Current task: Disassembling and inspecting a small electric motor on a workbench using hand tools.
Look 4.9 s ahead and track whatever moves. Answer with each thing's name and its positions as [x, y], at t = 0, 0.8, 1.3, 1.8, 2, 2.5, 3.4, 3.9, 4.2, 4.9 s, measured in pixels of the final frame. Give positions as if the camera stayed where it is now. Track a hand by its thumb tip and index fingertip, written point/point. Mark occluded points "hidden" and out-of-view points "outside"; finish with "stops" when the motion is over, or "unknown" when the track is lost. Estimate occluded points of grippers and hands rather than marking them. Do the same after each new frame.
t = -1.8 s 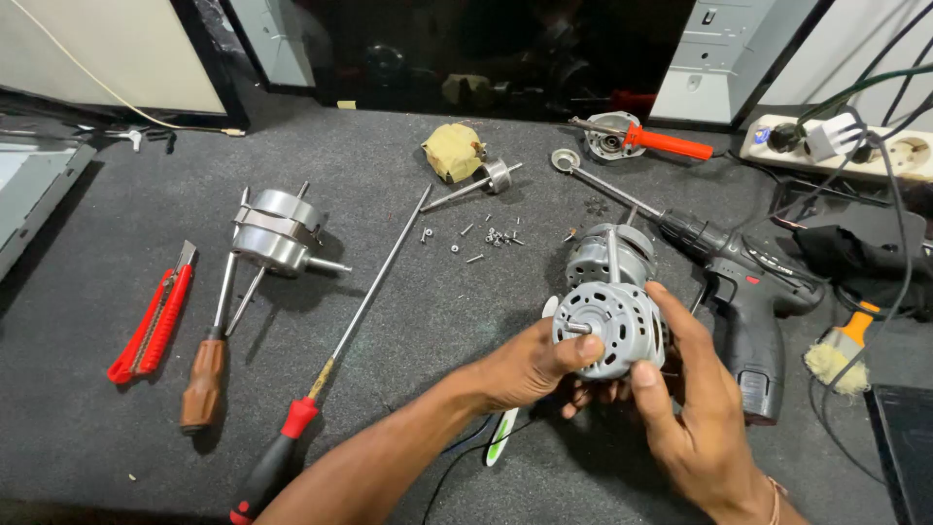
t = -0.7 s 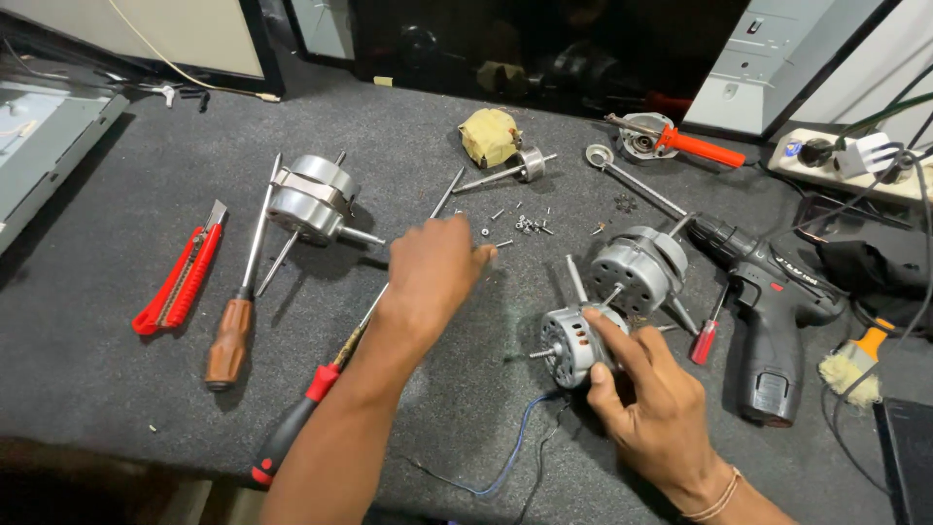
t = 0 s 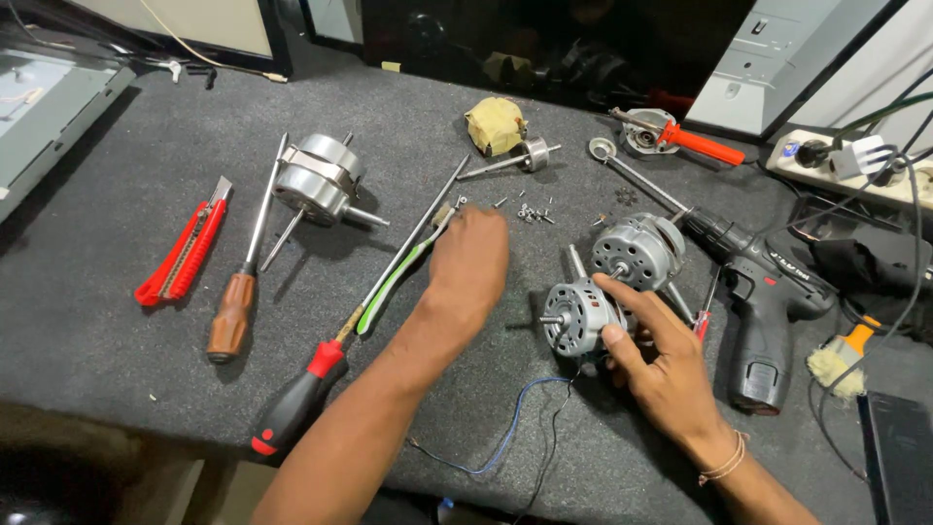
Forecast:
left hand: [478, 246]/[485, 231] [576, 356]/[583, 347] [578, 363]/[588, 351] [567, 358]/[583, 368] [578, 362]/[586, 374] [575, 364]/[581, 376] [567, 335]/[593, 359] [591, 330]/[597, 343] [598, 335]/[606, 335] [596, 348]/[606, 346]
right hand: [606, 330]/[597, 283] [583, 358]/[593, 282] [584, 360]/[595, 285] [585, 363]/[596, 284] [584, 363]/[594, 285] [583, 367]/[599, 287] [583, 366]/[598, 290] [581, 364]/[600, 287] [581, 363]/[600, 289] [588, 369]/[595, 293]

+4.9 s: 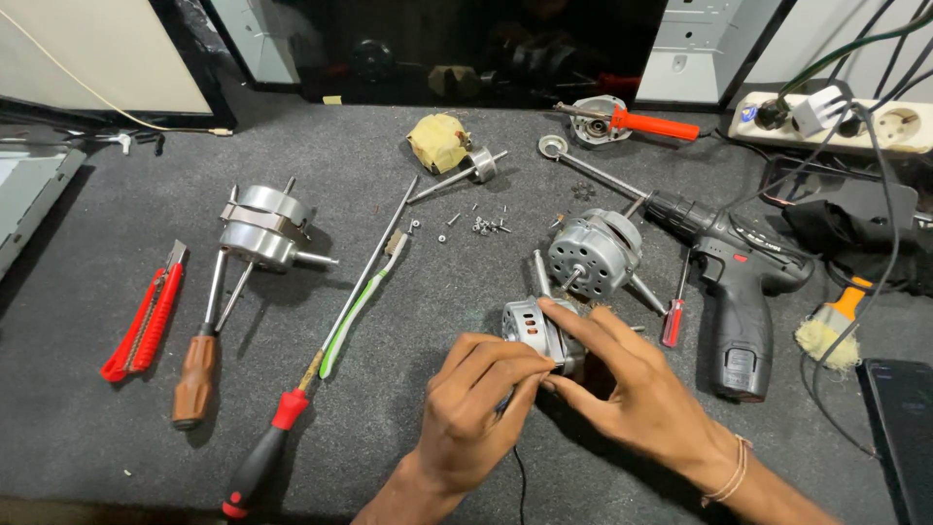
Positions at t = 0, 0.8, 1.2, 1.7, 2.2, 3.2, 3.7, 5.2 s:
left hand: [540, 367]/[549, 364] [526, 366]/[540, 381] [522, 357]/[529, 361] [525, 360]/[529, 364] [528, 366]/[528, 365] [530, 367]/[534, 366] [530, 367]/[537, 372] [542, 361]/[527, 348]
right hand: [549, 384]/[544, 304] [555, 383]/[542, 315] [547, 384]/[540, 316] [542, 382]/[540, 318] [542, 382]/[539, 320] [548, 375]/[541, 323] [556, 376]/[548, 324] [557, 392]/[542, 311]

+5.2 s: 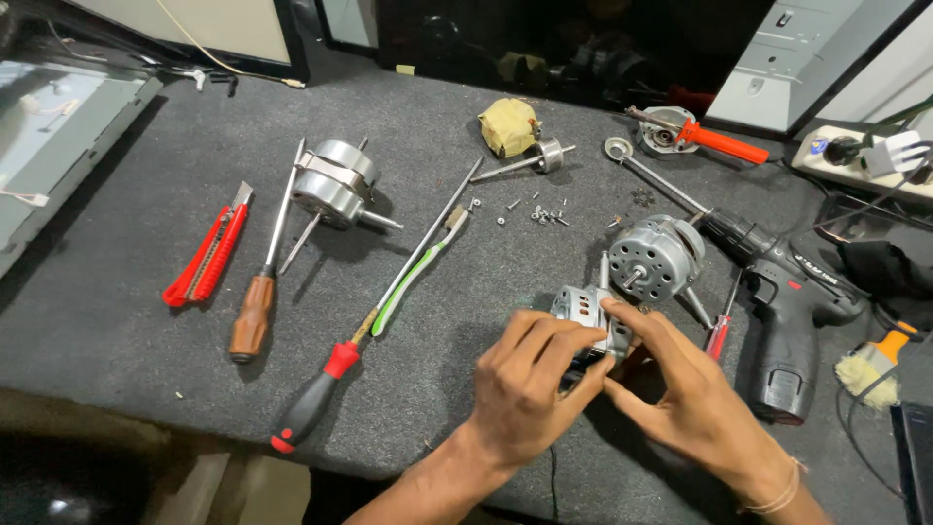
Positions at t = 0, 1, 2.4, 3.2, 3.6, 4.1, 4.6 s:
left hand: [609, 350]/[598, 334] [608, 352]/[603, 347] [602, 358]/[606, 351] [602, 362]/[603, 349] [599, 366]/[606, 349] [599, 362]/[608, 347] [599, 362]/[599, 353]
right hand: [606, 384]/[607, 304] [509, 235]/[510, 231] [616, 362]/[619, 356] [617, 363]/[622, 358] [616, 366]/[620, 355] [617, 366]/[621, 353] [618, 359]/[624, 347]

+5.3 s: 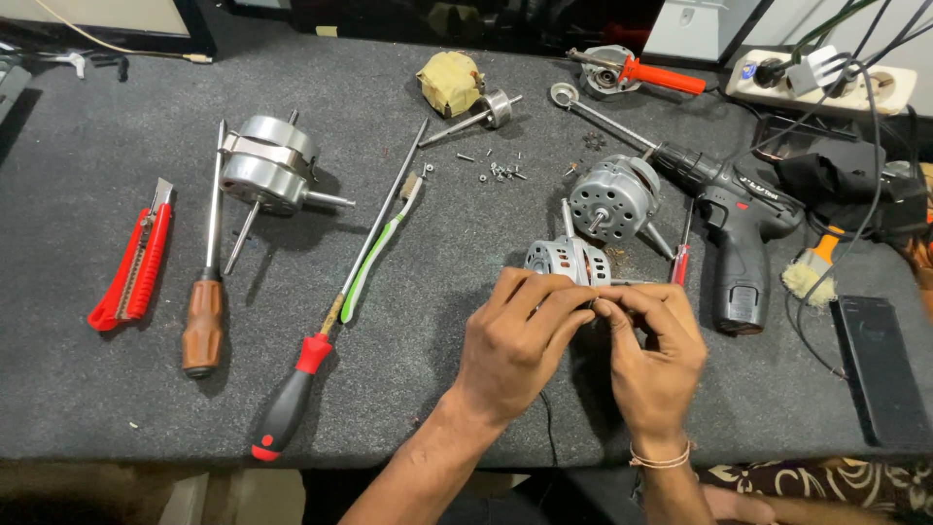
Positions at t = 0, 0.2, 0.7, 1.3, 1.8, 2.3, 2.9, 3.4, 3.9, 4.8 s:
right hand: [604, 298]/[603, 291] [605, 297]/[606, 289] [604, 296]/[607, 292] [606, 291]/[611, 294] [608, 284]/[610, 285] [620, 282]/[614, 290] [610, 281]/[612, 291] stops

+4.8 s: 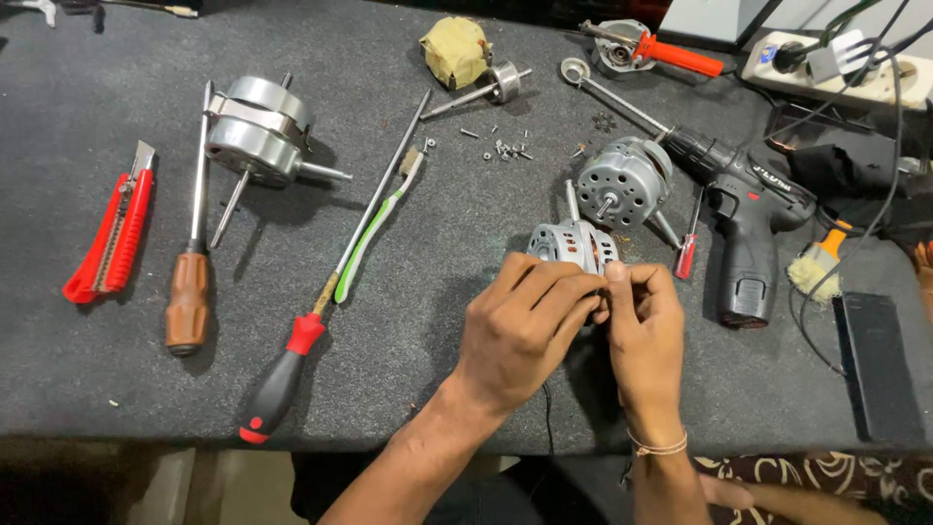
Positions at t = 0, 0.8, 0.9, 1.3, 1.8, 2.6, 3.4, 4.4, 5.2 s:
left hand: [597, 290]/[598, 280] [594, 285]/[597, 283] [598, 287]/[598, 280] [595, 282]/[598, 277] [595, 289]/[598, 282] [588, 287]/[593, 283] [571, 272]/[568, 267] [584, 283]/[577, 283] [571, 294]/[573, 303]
right hand: [618, 268]/[610, 282] [619, 276]/[613, 290] [617, 267]/[609, 283] [614, 264]/[610, 281] [622, 268]/[613, 287] [614, 267]/[609, 284] [604, 294]/[610, 283] [613, 278]/[621, 278] [579, 260]/[605, 224]

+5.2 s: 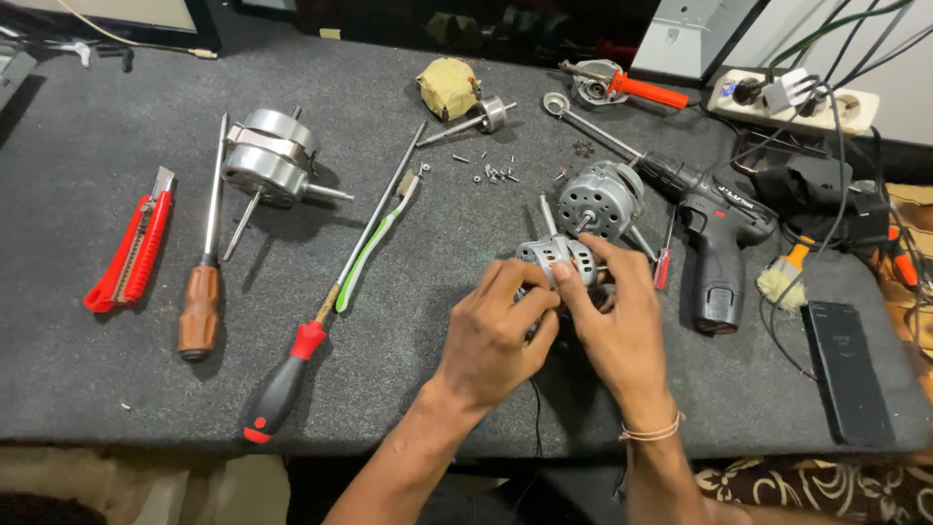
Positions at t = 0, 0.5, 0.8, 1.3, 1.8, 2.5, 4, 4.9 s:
small silver motor with wires: [558, 267] [567, 290] [573, 301] [569, 304] [568, 303] [578, 302] [561, 282] [554, 273]
left hand: [551, 299]/[553, 306] [503, 266]/[499, 256] [479, 252]/[477, 234] [457, 159]/[461, 157] [467, 178]/[478, 169] [576, 265]/[583, 259] [561, 295]/[558, 287] [553, 277]/[550, 274]
right hand: [560, 270]/[584, 237] [592, 308]/[605, 264] [592, 336]/[614, 291] [580, 339]/[599, 296] [579, 338]/[599, 295] [590, 328]/[609, 297] [598, 338]/[593, 328] [594, 349]/[588, 343]

